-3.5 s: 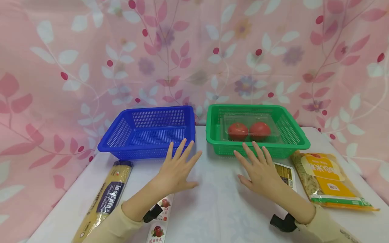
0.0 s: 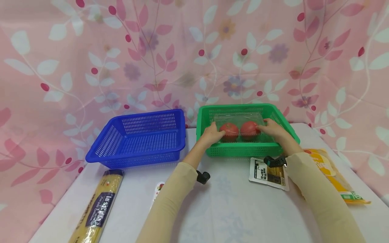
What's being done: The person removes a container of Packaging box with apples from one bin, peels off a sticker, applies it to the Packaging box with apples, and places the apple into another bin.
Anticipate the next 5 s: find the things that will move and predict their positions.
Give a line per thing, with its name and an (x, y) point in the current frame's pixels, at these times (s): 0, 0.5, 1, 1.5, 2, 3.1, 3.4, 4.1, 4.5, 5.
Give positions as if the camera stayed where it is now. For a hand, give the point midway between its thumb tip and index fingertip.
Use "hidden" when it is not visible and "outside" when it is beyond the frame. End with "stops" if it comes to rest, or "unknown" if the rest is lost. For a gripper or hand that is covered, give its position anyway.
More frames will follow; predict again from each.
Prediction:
clear plastic box of red fruit: (239, 129) (239, 128) (239, 124) (240, 122) (238, 118) (220, 136) (212, 147) (196, 176) (196, 181) (199, 184)
left hand: (218, 126) (218, 124) (219, 121) (223, 117) (220, 117) (195, 147) (184, 161) (166, 195) (167, 199) (172, 202)
right hand: (260, 122) (259, 122) (261, 115) (262, 112) (261, 108) (250, 131) (244, 142) (226, 171) (224, 178) (226, 181)

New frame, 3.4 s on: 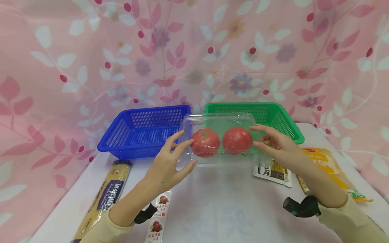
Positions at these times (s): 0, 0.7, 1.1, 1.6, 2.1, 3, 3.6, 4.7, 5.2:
clear plastic box of red fruit: (221, 140) (204, 167) (203, 173) (207, 175) stops
white strip of fruit stickers: (160, 211) (160, 211) (160, 211) (160, 211) (160, 211) (160, 211) (161, 200) (154, 194) (152, 185)
left hand: (193, 152) (175, 184) (176, 188) (180, 192) (178, 192) (161, 187) (165, 189) (153, 186) (146, 184)
right hand: (251, 137) (233, 165) (230, 171) (232, 174) (231, 175) (232, 174) (227, 178) (223, 183) (222, 184)

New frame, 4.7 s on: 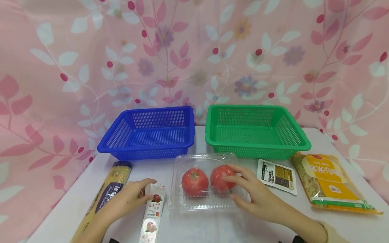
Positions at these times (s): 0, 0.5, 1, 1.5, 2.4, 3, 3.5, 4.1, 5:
white strip of fruit stickers: (153, 211) (151, 204) (157, 200) (187, 212) (198, 216) (189, 219) hidden (159, 223) (146, 214)
single fruit label sticker: hidden hidden hidden hidden (191, 191) (208, 178) (210, 184) (212, 187) (216, 185)
left hand: (153, 190) (146, 188) (148, 189) (174, 192) (198, 195) (188, 200) (182, 202) (157, 197) (148, 193)
right hand: (227, 190) (225, 192) (222, 193) (212, 190) (213, 191) (217, 185) (218, 184) (220, 183) (223, 183)

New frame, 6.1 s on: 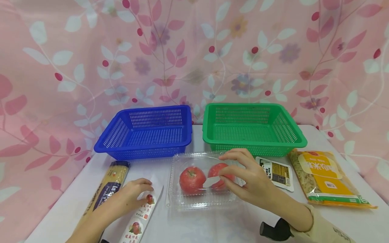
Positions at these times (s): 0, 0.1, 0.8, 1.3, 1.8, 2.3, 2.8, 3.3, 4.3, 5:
single fruit label sticker: (211, 182) (211, 181) (212, 179) (211, 175) (203, 178) (200, 180) (202, 177) (205, 175) (203, 168) (203, 169)
left hand: (148, 197) (148, 200) (149, 209) (161, 176) (194, 172) (204, 173) (206, 175) (202, 169) (201, 160) (200, 162)
right hand: (219, 178) (219, 178) (218, 176) (216, 174) (210, 177) (206, 181) (208, 181) (209, 181) (207, 178) (208, 178)

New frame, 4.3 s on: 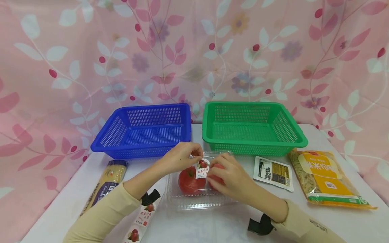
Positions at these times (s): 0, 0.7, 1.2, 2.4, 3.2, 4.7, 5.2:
left hand: (200, 160) (200, 162) (200, 163) (200, 173) (202, 179) (180, 175) (170, 181)
right hand: (207, 179) (208, 178) (208, 180) (204, 180) (201, 186) (232, 161) (233, 165)

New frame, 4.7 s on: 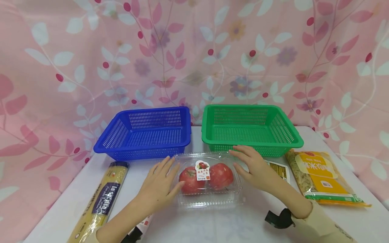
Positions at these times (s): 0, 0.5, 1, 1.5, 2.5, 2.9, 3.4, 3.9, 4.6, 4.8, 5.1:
clear plastic box of red fruit: (206, 180) (206, 180) (207, 180) (206, 180) (201, 178) (195, 175) (186, 169) (173, 158) (158, 137) (155, 132) (151, 125)
single fruit label sticker: (202, 171) (202, 171) (203, 172) (203, 172) (197, 169) (192, 166) (183, 159) (169, 148) (154, 127) (151, 122) (148, 115)
left hand: (180, 174) (171, 180) (176, 186) (177, 187) (174, 188) (168, 186) (158, 179) (142, 171) (132, 144) (129, 136) (128, 127)
right hand: (230, 160) (232, 165) (230, 171) (233, 174) (228, 176) (224, 173) (213, 167) (198, 159) (179, 136) (175, 130) (168, 121)

